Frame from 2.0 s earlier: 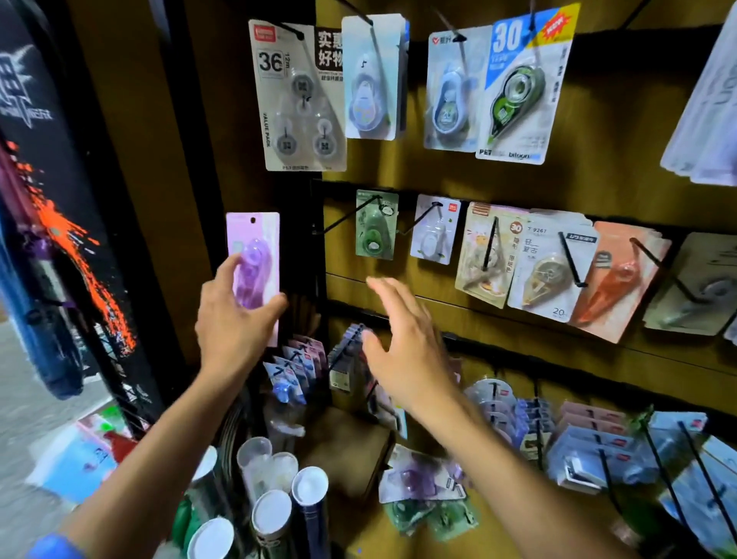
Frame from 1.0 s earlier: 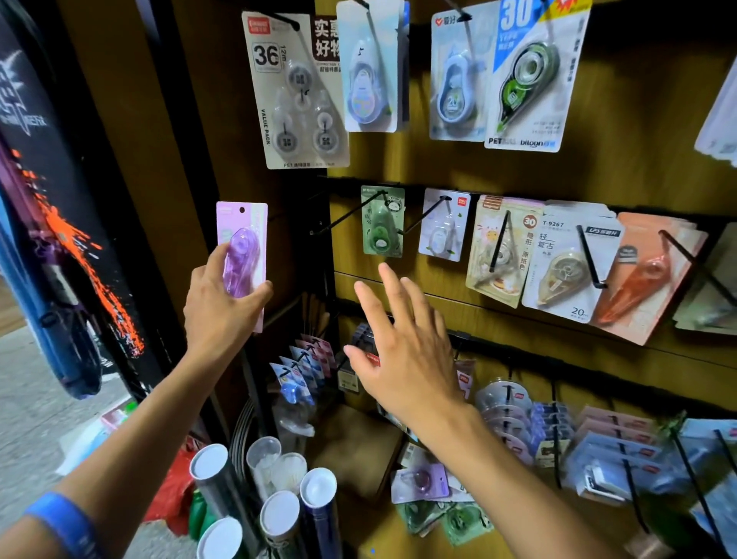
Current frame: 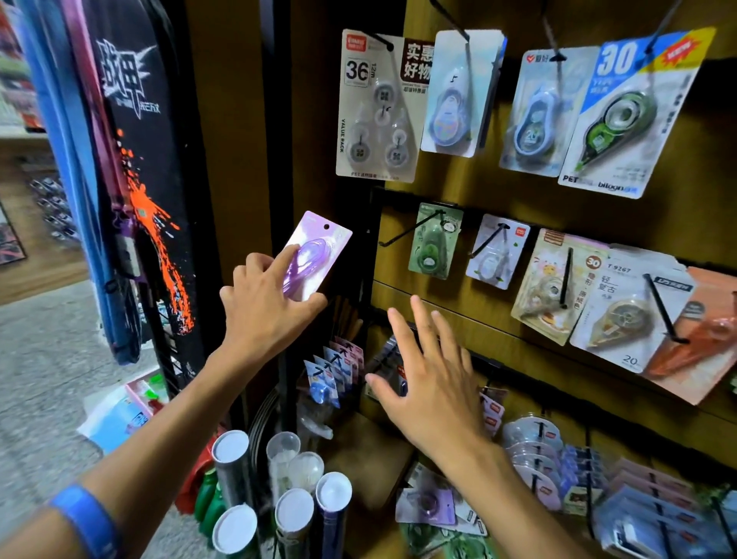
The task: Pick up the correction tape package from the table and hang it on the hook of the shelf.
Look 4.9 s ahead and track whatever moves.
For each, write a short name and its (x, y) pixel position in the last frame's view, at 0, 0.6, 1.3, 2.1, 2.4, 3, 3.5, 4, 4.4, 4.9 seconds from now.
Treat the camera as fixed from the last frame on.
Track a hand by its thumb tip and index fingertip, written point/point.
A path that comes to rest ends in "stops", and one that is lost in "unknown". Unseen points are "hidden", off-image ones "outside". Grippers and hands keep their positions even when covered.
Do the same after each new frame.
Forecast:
slim purple correction tape on pink card: (312, 260) (308, 273) (307, 254) (378, 229) (380, 242) stops
left hand: (318, 292)/(294, 244) (311, 309)/(285, 266) (314, 288)/(286, 250) (392, 257)/(370, 231) (400, 273)/(365, 242) (411, 553)/(392, 511) outside/(431, 521) unknown
right hand: (370, 372)/(395, 307) (364, 385)/(386, 323) (365, 397)/(386, 337) (424, 375)/(445, 325) (445, 380)/(469, 329) outside outside outside outside outside

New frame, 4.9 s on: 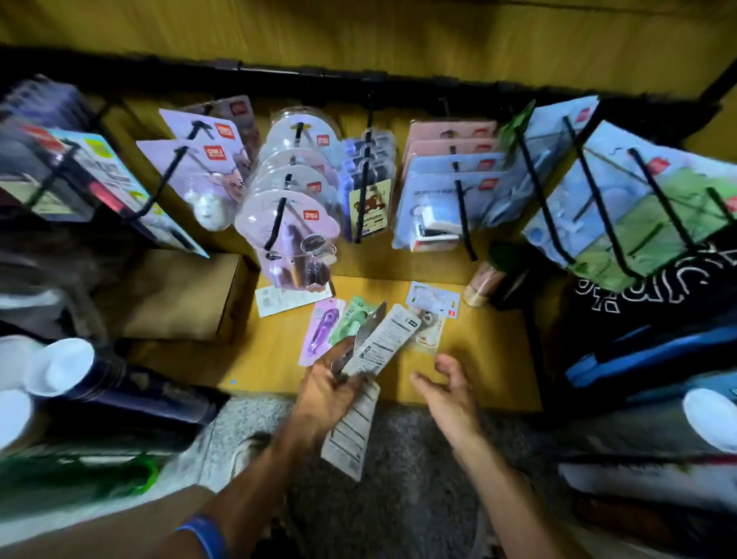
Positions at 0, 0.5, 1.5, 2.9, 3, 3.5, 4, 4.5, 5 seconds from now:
pink correction tape on white card: hidden hidden hidden (334, 425) (315, 420) hidden hidden outside hidden
green panda correction tape package: hidden (375, 521) (361, 508) (344, 487) (314, 478) (66, 406) (56, 322) (42, 288) outside
left hand: (373, 380)/(368, 348) (379, 445)/(383, 423) (358, 392)/(385, 391) (361, 403)/(349, 343) (333, 396)/(325, 335) (43, 254)/(99, 212) outside/(60, 135) (1, 141)/(53, 119) outside
right hand: (410, 377)/(427, 358) (413, 387)/(413, 366) (397, 459)/(413, 379) (412, 387)/(465, 330) (424, 378)/(497, 312) (397, 318)/(453, 170) unknown

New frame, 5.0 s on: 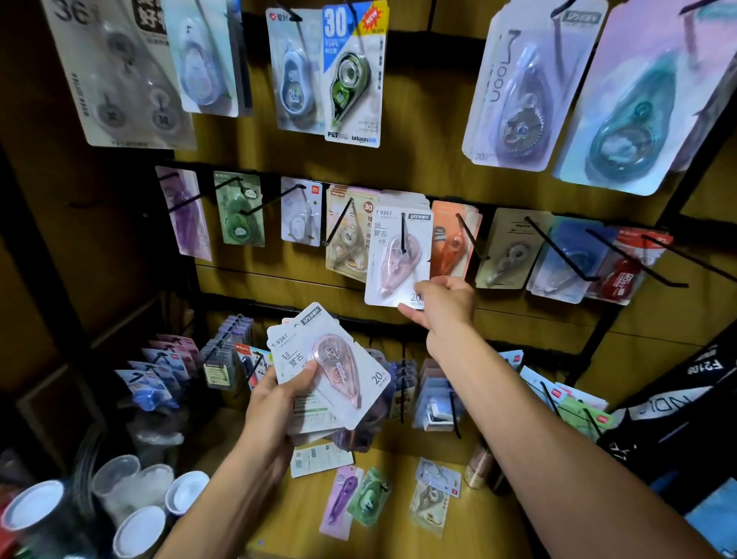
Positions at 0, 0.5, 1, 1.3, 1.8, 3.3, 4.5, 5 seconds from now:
pink correction tape on white card: (398, 257) (422, 246) (422, 246) (422, 246) hidden hidden hidden hidden
pink correction tape on white card: (332, 365) (347, 364) (411, 309) (411, 308) (405, 259) stops
green panda correction tape package: (309, 413) (313, 404) (337, 381) (337, 379) (320, 370) (396, 358) (168, 261) (176, 265)
round pink correction tape on lavender card: hidden hidden (294, 349) (292, 345) (275, 335) (338, 372) (85, 359) (95, 363)
left hand: (319, 368)/(319, 358) (332, 362)/(329, 354) (335, 362)/(333, 359) (335, 359)/(333, 358) (318, 351)/(319, 348) (347, 364)/(336, 361) (83, 372)/(79, 351) (93, 375)/(88, 355)
right hand: (416, 289)/(425, 282) (359, 370)/(367, 357) (414, 335)/(429, 317) (413, 321)/(426, 312) (395, 288)/(409, 302) (391, 389)/(392, 363) (172, 285)/(183, 282) (176, 289)/(188, 289)

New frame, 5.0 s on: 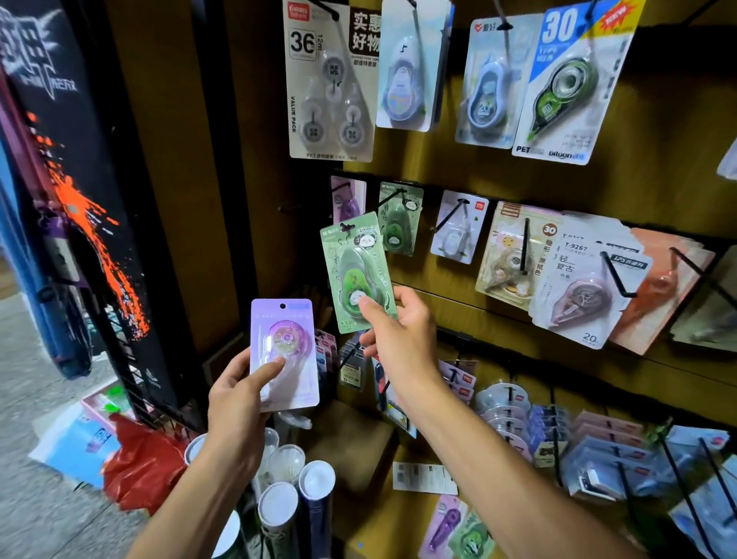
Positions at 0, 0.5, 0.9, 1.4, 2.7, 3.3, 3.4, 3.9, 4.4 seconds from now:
green panda correction tape package: (358, 273) (395, 230) (390, 228) stops
round pink correction tape on lavender card: (284, 353) (308, 306) (323, 316) (405, 332) outside outside outside outside outside
left hand: (282, 364)/(280, 344) (306, 319)/(302, 300) (324, 332)/(316, 312) (395, 356)/(394, 339) (688, 558)/(667, 506) outside/(720, 475) outside/(731, 469) outside/(735, 433) outside/(582, 481)
right hand: (360, 298)/(368, 299) (382, 247)/(394, 255) (369, 295)/(366, 303) (431, 372)/(422, 371) outside outside outside outside outside

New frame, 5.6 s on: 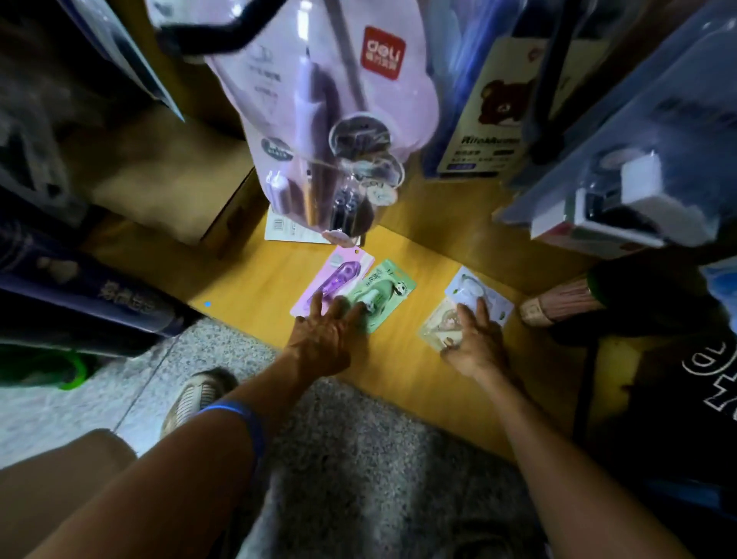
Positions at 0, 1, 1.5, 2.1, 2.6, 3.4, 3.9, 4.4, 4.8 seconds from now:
slim purple correction tape on pink card: (334, 281) (335, 322) (329, 337) (327, 330) (322, 335) (292, 348) hidden hidden hidden
green panda correction tape package: (381, 294) (364, 347) (364, 358) (361, 330) (356, 332) (365, 361) hidden hidden hidden
small pale blue correction tape package: (480, 296) (423, 337) (412, 338) (352, 374) (351, 378) (338, 428) hidden hidden hidden
cream cartoon correction tape package: (444, 326) (398, 387) (398, 395) (407, 368) (406, 376) (457, 416) hidden hidden hidden
left hand: (347, 342)/(362, 298) (337, 360)/(303, 356) (332, 391)/(324, 376) (350, 370)/(340, 373) (353, 391)/(342, 375) (352, 480)/(325, 418) unknown
right hand: (446, 353)/(456, 311) (412, 361)/(420, 325) (396, 361)/(416, 332) (373, 414)/(363, 357) (407, 384)/(433, 371) (422, 463)/(430, 447) unknown

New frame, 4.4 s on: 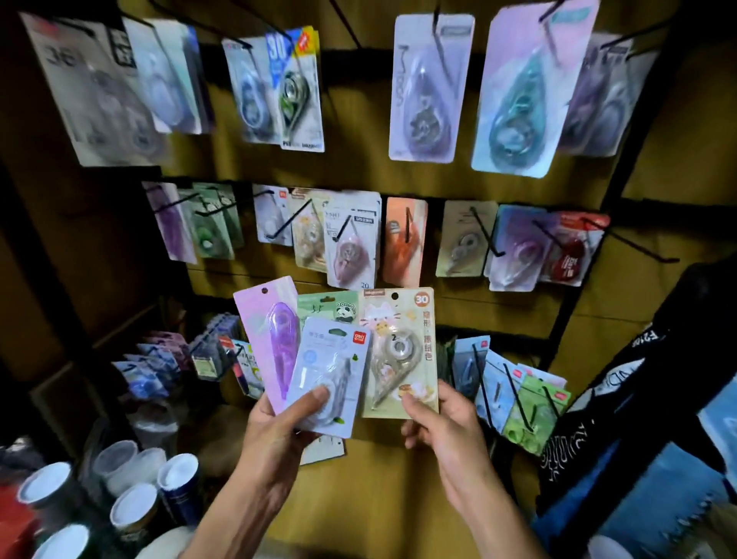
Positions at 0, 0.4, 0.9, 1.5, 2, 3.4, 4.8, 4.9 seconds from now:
slim purple correction tape on pink card: (273, 338) (168, 320) (157, 314) (153, 312) (156, 308) (179, 325) (138, 305) (137, 307)
green panda correction tape package: (328, 307) (224, 286) (209, 282) (203, 279) (209, 278) (236, 329) (191, 311) (191, 312)
small pale blue correction tape package: (328, 376) (230, 345) (217, 337) (213, 333) (213, 334) (296, 329) (258, 216) (258, 216)
cream cartoon correction tape package: (398, 352) (302, 298) (279, 288) (287, 274) (305, 235) stops
left hand: (332, 401)/(323, 373) (230, 360)/(224, 345) (216, 350)/(210, 336) (213, 346)/(205, 331) (214, 349)/(206, 333) (226, 364)/(220, 348) (176, 343)/(169, 328) (176, 345)/(169, 330)
right hand: (400, 401)/(400, 382) (322, 335)/(314, 320) (295, 323)/(288, 311) (296, 301)/(294, 290) (299, 265)/(305, 268) (291, 327)/(298, 314) (263, 246)/(264, 250) (256, 258)/(259, 267)

